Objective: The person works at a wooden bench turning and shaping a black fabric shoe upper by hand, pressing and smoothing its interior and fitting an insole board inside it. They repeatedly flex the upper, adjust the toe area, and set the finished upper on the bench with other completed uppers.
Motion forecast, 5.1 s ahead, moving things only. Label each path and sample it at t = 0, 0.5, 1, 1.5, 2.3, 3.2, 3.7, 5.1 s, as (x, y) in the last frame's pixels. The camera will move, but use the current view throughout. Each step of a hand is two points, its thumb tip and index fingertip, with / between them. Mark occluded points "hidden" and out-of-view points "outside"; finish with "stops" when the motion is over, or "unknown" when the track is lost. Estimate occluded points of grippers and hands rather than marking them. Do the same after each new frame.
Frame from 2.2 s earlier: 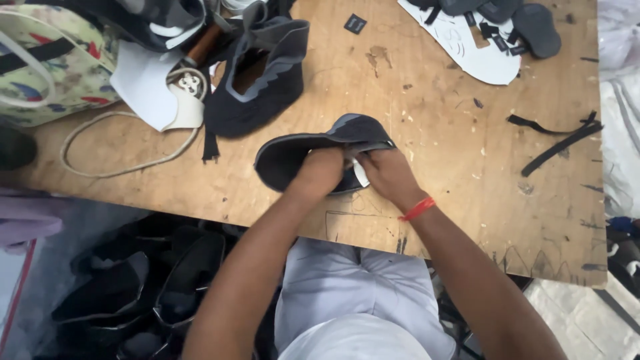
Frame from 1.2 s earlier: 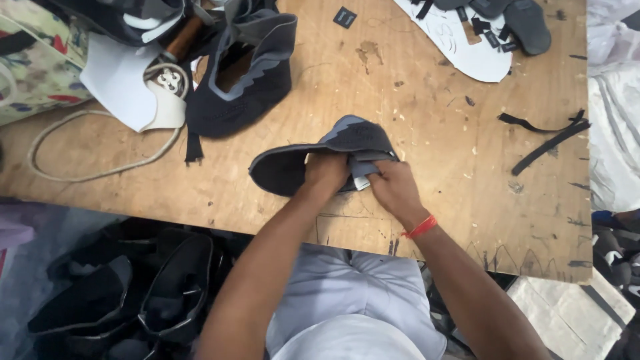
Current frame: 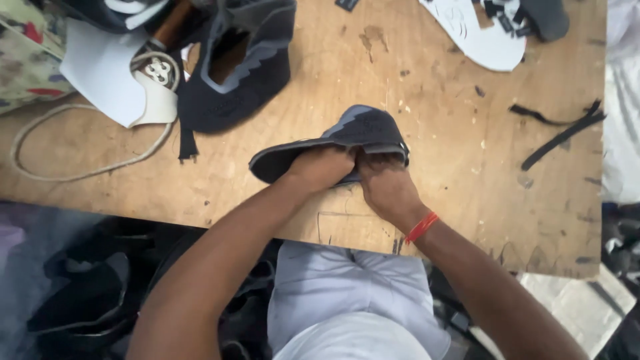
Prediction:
black and grey fabric shoe upper: (335, 143) (340, 156) (344, 152) (334, 141) (377, 141) (384, 139) (380, 135) (372, 151)
left hand: (344, 161)/(349, 151) (341, 182)/(346, 150) (339, 182)/(346, 152) (355, 193)/(356, 169) (363, 187)/(349, 142) (340, 159)/(333, 151) (342, 159)/(341, 142) (359, 195)/(350, 157)
right hand: (364, 178)/(360, 156) (354, 200)/(359, 169) (360, 174)/(357, 156) (366, 167)/(369, 142) (374, 165)/(356, 147) (374, 148)/(366, 132) (372, 129)/(368, 122) (378, 193)/(352, 180)

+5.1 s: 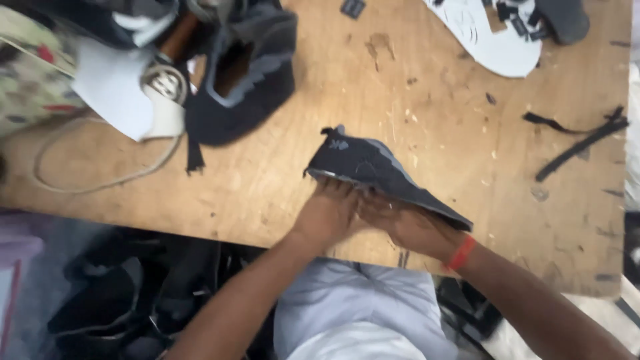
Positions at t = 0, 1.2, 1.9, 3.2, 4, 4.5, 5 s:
black and grey fabric shoe upper: (378, 174) (322, 266) hidden hidden hidden hidden hidden
black and grey fabric shoe upper: (241, 80) (241, 80) (278, 54) (373, 170) (377, 142) (384, 142) (387, 143)
left hand: (366, 218)/(356, 179) (323, 262)/(334, 233) (284, 80)/(267, 67) (415, 260)/(423, 255) (359, 177)/(358, 152) (352, 180)/(355, 166) (354, 184)/(358, 170)
right hand: (385, 216)/(358, 204) (370, 266)/(343, 255) (415, 249)/(409, 242) (426, 177)/(410, 139) (391, 159)/(387, 146) (391, 160)/(390, 147) (391, 160)/(391, 154)

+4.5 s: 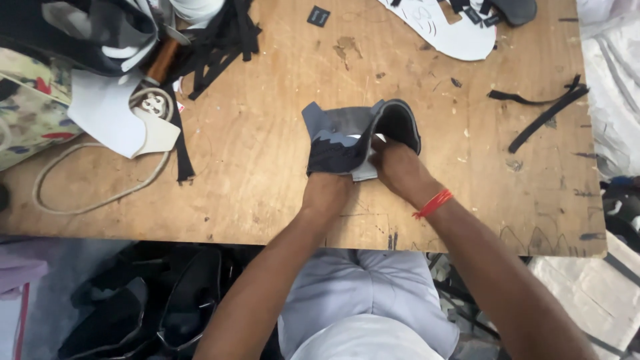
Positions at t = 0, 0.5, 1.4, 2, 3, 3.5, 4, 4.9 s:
black and grey fabric shoe upper: (362, 140) (365, 140) (364, 120) (352, 147) (372, 148) (351, 124) (345, 147) (340, 154)
left hand: (341, 181)/(342, 166) (342, 184)/(345, 170) (373, 172)/(361, 154) (372, 160)/(371, 135) (375, 179)/(377, 145) (344, 145)/(346, 136) (340, 201)/(341, 182) (327, 206)/(336, 191)
right hand: (374, 157)/(372, 144) (375, 157)/(374, 151) (356, 138)/(349, 124) (359, 160)/(355, 140) (367, 174)/(362, 150) (382, 184)/(368, 159) (367, 176)/(352, 158) (363, 181)/(349, 161)

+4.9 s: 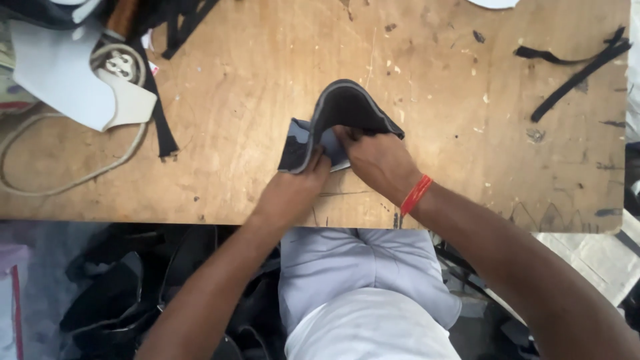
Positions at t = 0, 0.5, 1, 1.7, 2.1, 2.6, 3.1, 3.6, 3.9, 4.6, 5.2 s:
black and grey fabric shoe upper: (335, 122) (341, 120) (350, 126) (350, 115) (353, 106) (274, 121) (282, 120) (279, 115) (283, 111) (285, 117) (289, 120)
left hand: (318, 178)/(328, 162) (334, 137)/(338, 124) (345, 154)/(354, 125) (337, 166)/(341, 156) (370, 179)/(374, 179) (290, 136)/(294, 127) (293, 138)/(297, 124) (307, 130)/(300, 116) (316, 128)/(312, 125) (303, 135)/(304, 128) (303, 136)/(305, 121)
right hand: (358, 149)/(343, 126) (363, 146)/(348, 127) (370, 159)/(363, 139) (382, 131)/(370, 126) (324, 154)/(315, 117) (316, 116)/(331, 126) (325, 126)/(327, 118) (318, 118)/(314, 109) (320, 114)/(320, 109) (315, 124)/(322, 120) (335, 137)/(323, 123)

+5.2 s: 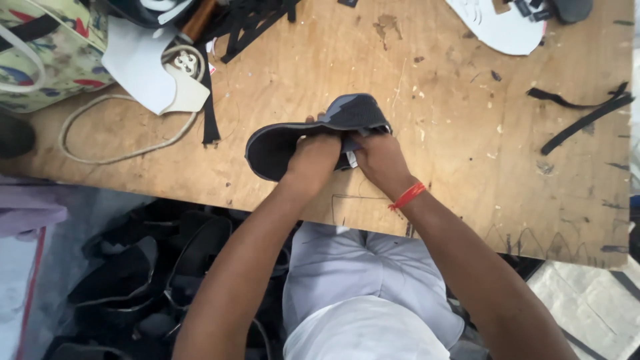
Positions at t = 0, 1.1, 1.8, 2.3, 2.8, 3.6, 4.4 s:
black and grey fabric shoe upper: (318, 130) (337, 137) (343, 136) (349, 147) (350, 143) (353, 146) (378, 134)
left hand: (329, 146)/(332, 133) (354, 144)/(360, 124) (350, 153)/(360, 136) (347, 172)/(346, 142) (360, 196)/(355, 172) (356, 160)/(346, 133) (344, 144)/(345, 121)
right hand: (358, 149)/(348, 137) (380, 154)/(379, 149) (373, 168)/(377, 163) (358, 199)/(362, 160) (353, 167)/(351, 154) (361, 203)/(347, 196) (365, 145)/(355, 122)

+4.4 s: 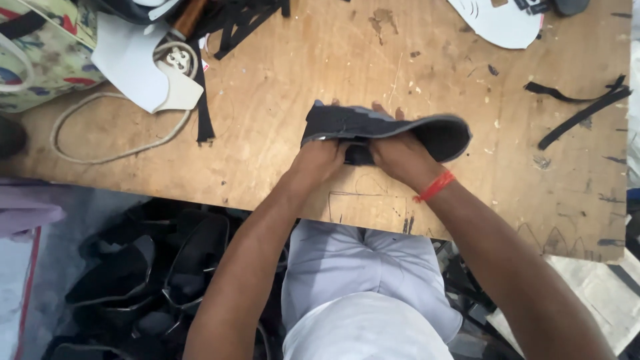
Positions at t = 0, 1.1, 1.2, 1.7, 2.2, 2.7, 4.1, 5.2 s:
black and grey fabric shoe upper: (380, 130) (388, 131) (388, 135) (381, 145) (397, 127) (379, 128) hidden hidden
black and grey fabric shoe upper: hidden hidden hidden hidden hidden hidden outside (379, 120)
left hand: (345, 140)/(346, 117) (355, 172)/(360, 142) (365, 181)/(362, 146) (378, 199)/(365, 149) (377, 217)/(379, 160) (392, 224)/(385, 209) outside (390, 19)/(376, 43)
right hand: (366, 142)/(356, 118) (389, 144)/(377, 131) (390, 145)/(380, 128) (395, 184)/(371, 170) (393, 140)/(389, 123) (356, 172)/(342, 158) (429, 209)/(462, 186) (417, 123)/(416, 112)

